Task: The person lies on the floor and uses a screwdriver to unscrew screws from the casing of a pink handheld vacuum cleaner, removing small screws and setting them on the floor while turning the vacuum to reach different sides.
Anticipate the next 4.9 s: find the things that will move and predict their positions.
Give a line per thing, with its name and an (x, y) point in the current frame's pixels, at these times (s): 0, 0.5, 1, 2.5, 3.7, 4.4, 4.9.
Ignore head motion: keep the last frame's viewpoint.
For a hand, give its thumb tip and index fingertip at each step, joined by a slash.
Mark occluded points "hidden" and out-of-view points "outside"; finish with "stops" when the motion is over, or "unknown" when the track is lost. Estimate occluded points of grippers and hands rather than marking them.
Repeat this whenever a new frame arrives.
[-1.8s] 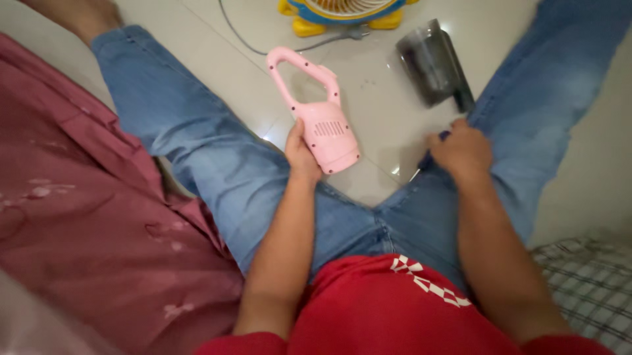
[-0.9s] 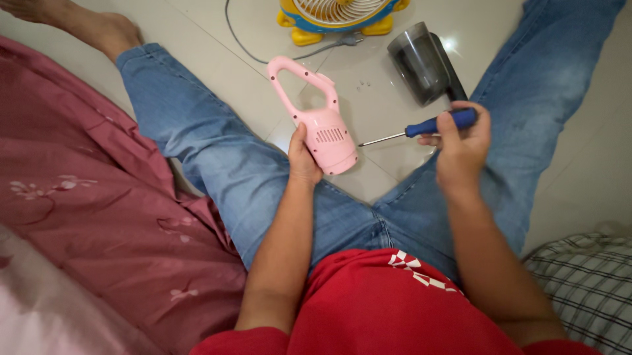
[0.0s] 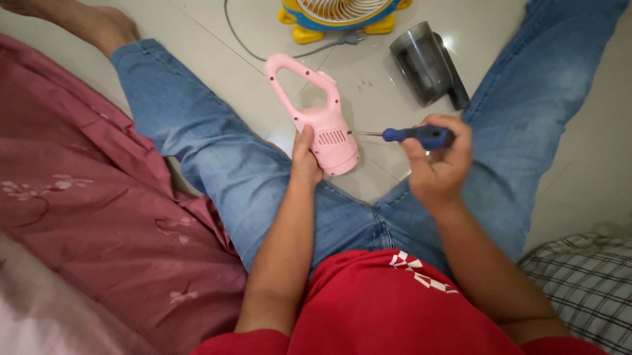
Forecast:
pink handheld vacuum body: (322, 126) (320, 125) (312, 145) (329, 142) stops
blue-handled screwdriver: (400, 135) (380, 144) (390, 131) (385, 123) stops
left hand: (306, 125)/(317, 113) (307, 129)/(310, 113) (253, 124)/(308, 104) (317, 129)/(316, 118) stops
right hand: (405, 141)/(434, 122) (381, 154)/(402, 134) (418, 146)/(424, 126) (434, 102)/(443, 103) (441, 109)/(444, 99) (440, 111)/(442, 105) (433, 113)/(442, 100)

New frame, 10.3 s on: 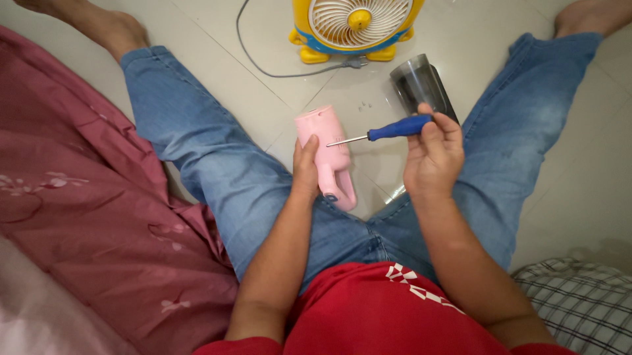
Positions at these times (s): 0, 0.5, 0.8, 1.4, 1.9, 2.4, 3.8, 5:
blue-handled screwdriver: (380, 133) (380, 129) (391, 136) (423, 154) (419, 158) (410, 149) (405, 141) (424, 152)
left hand: (314, 136)/(320, 124) (313, 136)/(318, 126) (316, 136)/(319, 126) (315, 133)/(321, 125) (317, 130)/(325, 122) (318, 134)/(322, 126) (317, 139)/(317, 127) (296, 134)/(324, 121)
right hand: (431, 126)/(440, 117) (433, 126)/(439, 117) (427, 121)/(434, 118) (422, 122)/(429, 113) (423, 116)/(431, 110) (428, 118)/(436, 113) (427, 124)/(439, 112) (454, 122)/(457, 115)

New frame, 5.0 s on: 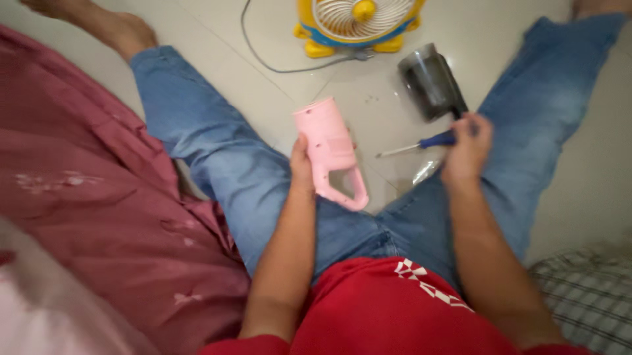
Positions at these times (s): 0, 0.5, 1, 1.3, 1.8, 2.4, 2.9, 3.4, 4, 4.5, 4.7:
pink handheld vacuum body: (330, 148) (330, 150) (337, 153) (341, 153) (374, 150) (370, 151) (338, 149) (350, 152) (350, 153) (342, 151) (342, 152)
blue-handled screwdriver: (427, 143) (405, 159) (410, 163) (412, 163) (434, 142) (434, 142) (434, 142) (442, 116) (406, 124) (397, 127) (398, 125)
left hand: (301, 131)/(329, 118) (309, 129)/(321, 126) (313, 130)/(331, 127) (319, 134)/(333, 126) (397, 162)/(367, 123) (386, 165)/(354, 132) (307, 134)/(342, 126) (324, 129)/(345, 123) (332, 135)/(346, 126) (323, 135)/(332, 125) (324, 135)/(332, 126)
right hand: (461, 115)/(465, 108) (412, 128)/(426, 124) (396, 143)/(419, 123) (402, 133)/(419, 120) (395, 138)/(378, 131) (393, 139)/(377, 134) (399, 146)/(435, 135) (471, 102)/(509, 85) (434, 123)/(474, 107) (449, 115)/(461, 112) (451, 121)/(461, 112)

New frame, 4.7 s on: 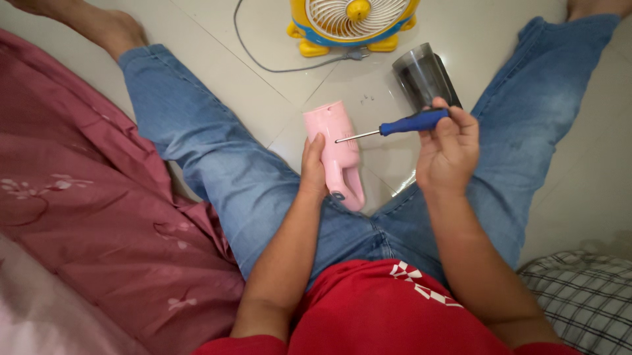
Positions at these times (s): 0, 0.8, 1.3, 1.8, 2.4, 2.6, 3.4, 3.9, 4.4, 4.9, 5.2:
pink handheld vacuum body: (337, 151) (337, 151) (335, 148) (334, 157) (344, 155) (365, 142) (313, 150) (316, 144) (310, 136) (314, 137) (314, 139)
blue-handled screwdriver: (392, 128) (396, 127) (440, 124) (403, 165) (412, 130) stops
left hand: (318, 134)/(327, 125) (319, 134)/(330, 125) (309, 133)/(330, 123) (298, 140)/(346, 122) (330, 132)/(338, 126) (382, 150)/(346, 123) (293, 132)/(304, 127) (290, 128)/(307, 120) (277, 131)/(308, 116) (283, 130)/(304, 118) (282, 131)/(302, 120)
right hand: (445, 121)/(455, 112) (438, 118)/(455, 106) (486, 105)/(503, 92) (409, 129)/(413, 118) (392, 128)/(399, 120) (401, 127)/(380, 123) (383, 138)/(362, 142) (377, 150)/(364, 137) (378, 144)/(375, 142) (386, 113)/(394, 103) (371, 112)/(381, 97)

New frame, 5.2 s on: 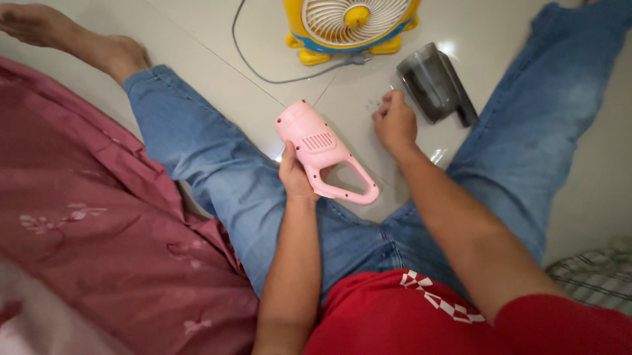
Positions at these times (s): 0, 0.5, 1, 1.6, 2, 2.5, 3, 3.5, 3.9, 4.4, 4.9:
pink handheld vacuum body: (319, 148) (323, 147) (323, 145) (324, 146) (325, 146) (326, 142) (327, 147) (326, 151) (328, 150) (333, 139) (332, 136)
blue-handled screwdriver: (409, 164) (409, 164) (409, 164) (409, 164) (409, 164) (398, 180) (439, 158) (422, 203) (405, 199) (394, 192) (368, 223)
left hand: (285, 143)/(306, 130) (291, 141)/(308, 131) (292, 140)/(311, 129) (292, 139)/(310, 128) (293, 140)/(310, 129) (292, 137)/(311, 125) (291, 135)/(312, 119) (286, 143)/(316, 120) (288, 144)/(315, 118) (305, 152)/(339, 120) (313, 141)/(325, 128)
right hand: (376, 114)/(386, 98) (373, 117)/(381, 112) (382, 116)/(385, 110) (385, 118)/(389, 110) (378, 113)/(380, 110) (393, 159)/(414, 150) (460, 124)/(472, 128) (396, 180)/(400, 174) (385, 188)/(395, 179) (376, 188)/(382, 182) (413, 180)/(412, 171)

